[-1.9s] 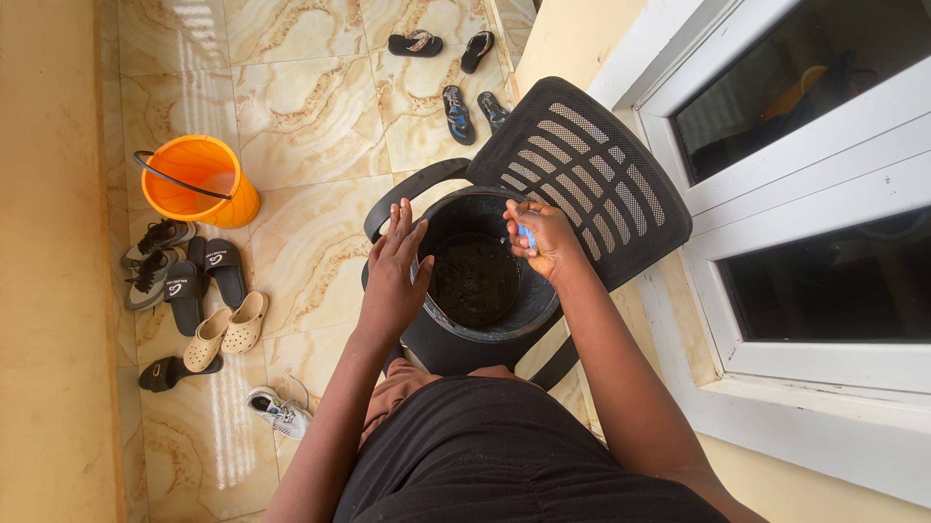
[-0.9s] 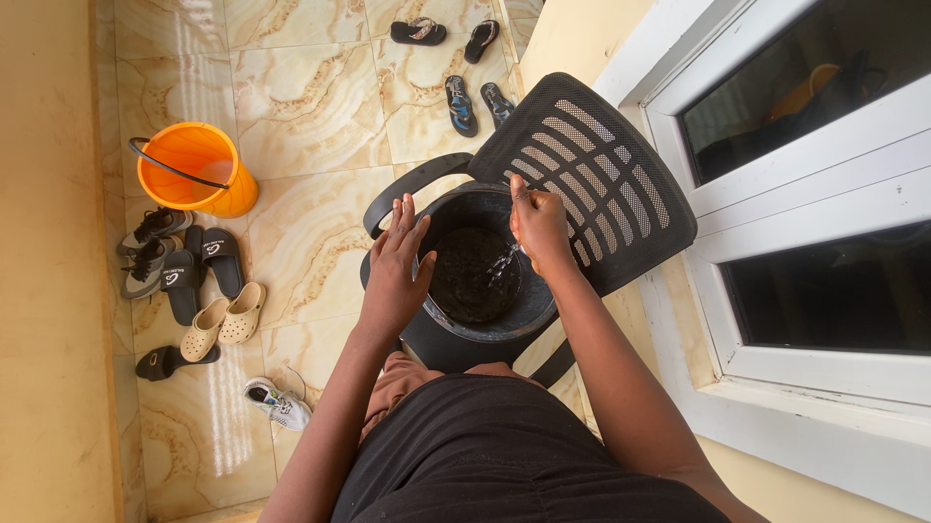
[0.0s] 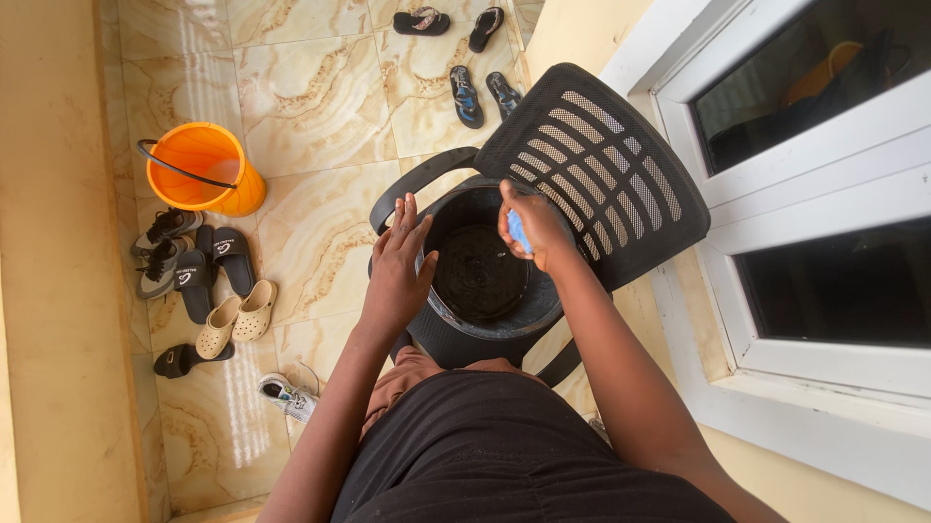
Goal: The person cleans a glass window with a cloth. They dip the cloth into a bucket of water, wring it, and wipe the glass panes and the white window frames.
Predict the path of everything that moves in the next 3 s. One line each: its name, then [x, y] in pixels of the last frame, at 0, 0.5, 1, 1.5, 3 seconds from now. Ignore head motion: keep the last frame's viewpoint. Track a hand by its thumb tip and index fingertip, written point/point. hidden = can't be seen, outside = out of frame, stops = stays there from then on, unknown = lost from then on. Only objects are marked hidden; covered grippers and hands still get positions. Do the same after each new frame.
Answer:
blue cleaning cloth: [518, 230] [520, 293] [547, 294] [684, 330] outside
left hand: [435, 255]/[430, 216] [444, 261]/[439, 222] [505, 270]/[513, 233] [556, 290]/[570, 256] [678, 300]/[693, 265]
right hand: [509, 184]/[511, 227] [514, 283]/[513, 281] [549, 293]/[553, 283] [700, 334]/[700, 327] outside

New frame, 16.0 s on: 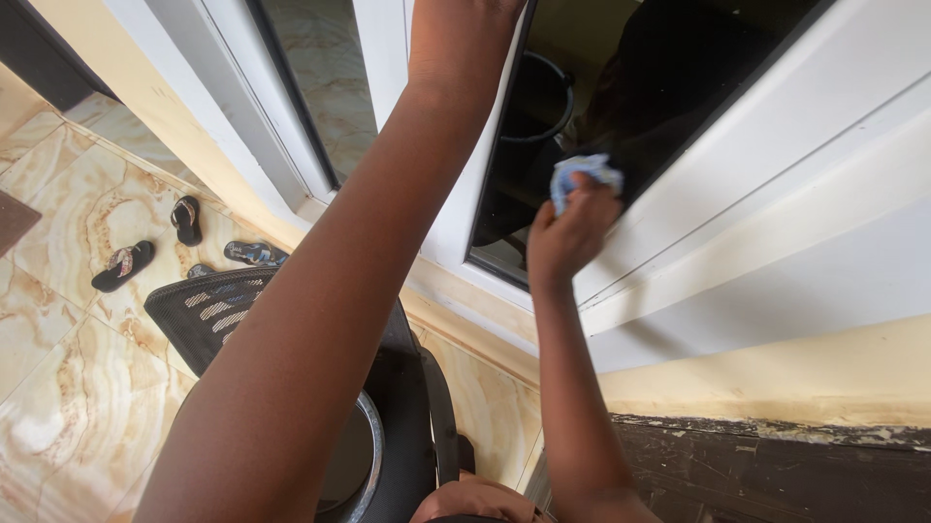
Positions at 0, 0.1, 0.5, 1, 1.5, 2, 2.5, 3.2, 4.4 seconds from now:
blue cleaning cloth: [583, 182] [545, 203] [624, 191] [519, 231] [526, 192] [527, 257] [521, 204] [564, 149] [502, 259]
right hand: [560, 202]/[573, 179] [532, 226]/[537, 201] [601, 229]/[606, 196] [517, 264]/[508, 235] [518, 237]/[522, 197] [539, 284]/[529, 258] [519, 241]/[516, 207] [558, 195]/[561, 154] [509, 283]/[497, 257]

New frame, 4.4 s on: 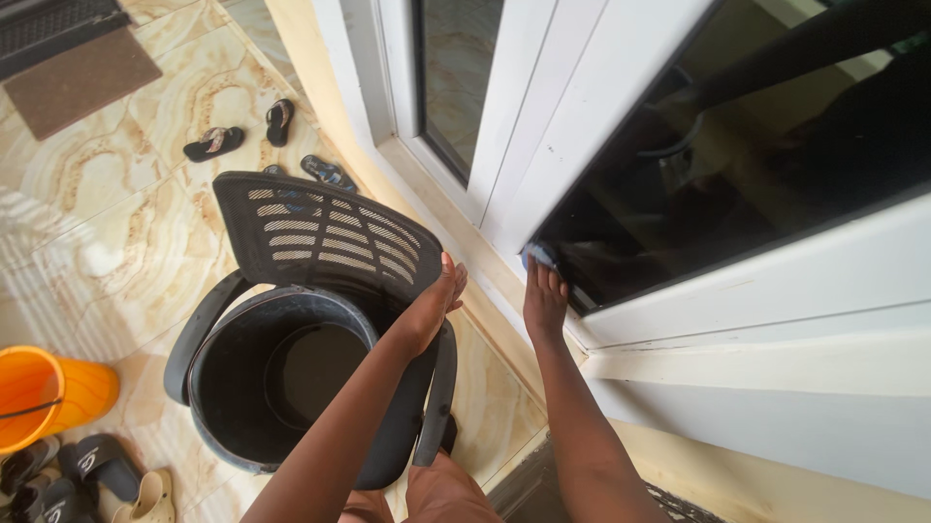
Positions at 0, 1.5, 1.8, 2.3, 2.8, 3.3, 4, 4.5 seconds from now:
blue cleaning cloth: [538, 259] [486, 367] [343, 353] [282, 350] [282, 350] [282, 350] [283, 382] [234, 350]
left hand: [442, 258]/[462, 268] [165, 449]/[246, 422] [115, 414]/[188, 390] [71, 456]/[142, 435] [140, 461]/[136, 439] [170, 428]/[151, 396] [200, 411]/[187, 374] [175, 386]/[160, 357]
right hand: [537, 280]/[536, 249] [468, 382]/[466, 355] [332, 370]/[337, 348] [319, 387]/[314, 377] [280, 362]/[276, 358] [309, 359]/[315, 350] [279, 377]/[284, 369] [229, 345]/[227, 332]

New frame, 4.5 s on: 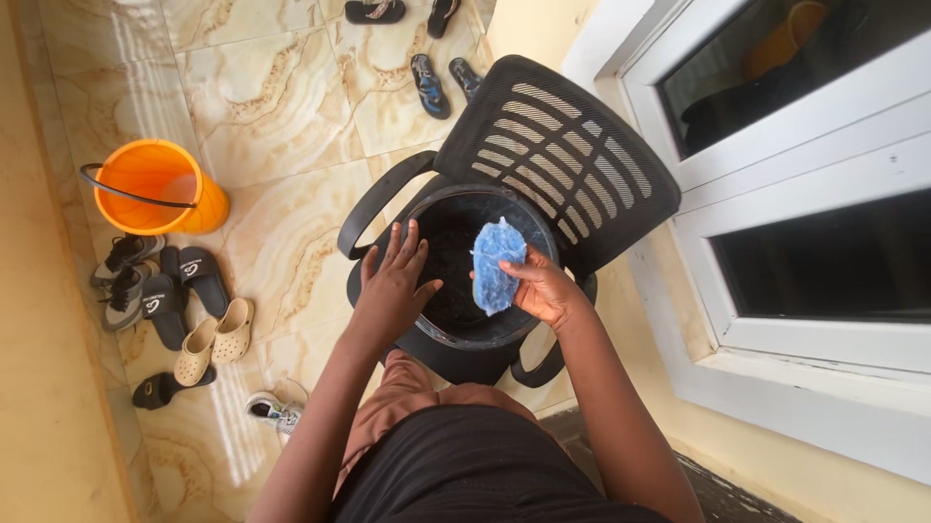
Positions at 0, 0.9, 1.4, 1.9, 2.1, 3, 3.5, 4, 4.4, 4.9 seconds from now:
blue cleaning cloth: [498, 266] [510, 255] [513, 250] [504, 257] [505, 257] [503, 260] [500, 259] [500, 258] [499, 259] [507, 254]
left hand: [438, 284]/[422, 243] [435, 284]/[415, 243] [434, 285]/[414, 245] [429, 285]/[408, 246] [424, 283]/[403, 245] [421, 285]/[400, 248] [417, 284]/[397, 246] [416, 282]/[394, 243] stops
right hand: [505, 263]/[496, 244] [559, 226]/[514, 219] [541, 232]/[516, 219] [508, 255]/[511, 235] [509, 256]/[511, 234] [508, 259]/[508, 236] [506, 259]/[508, 236] [505, 257]/[505, 234] [503, 259]/[503, 235] [509, 261]/[512, 235]

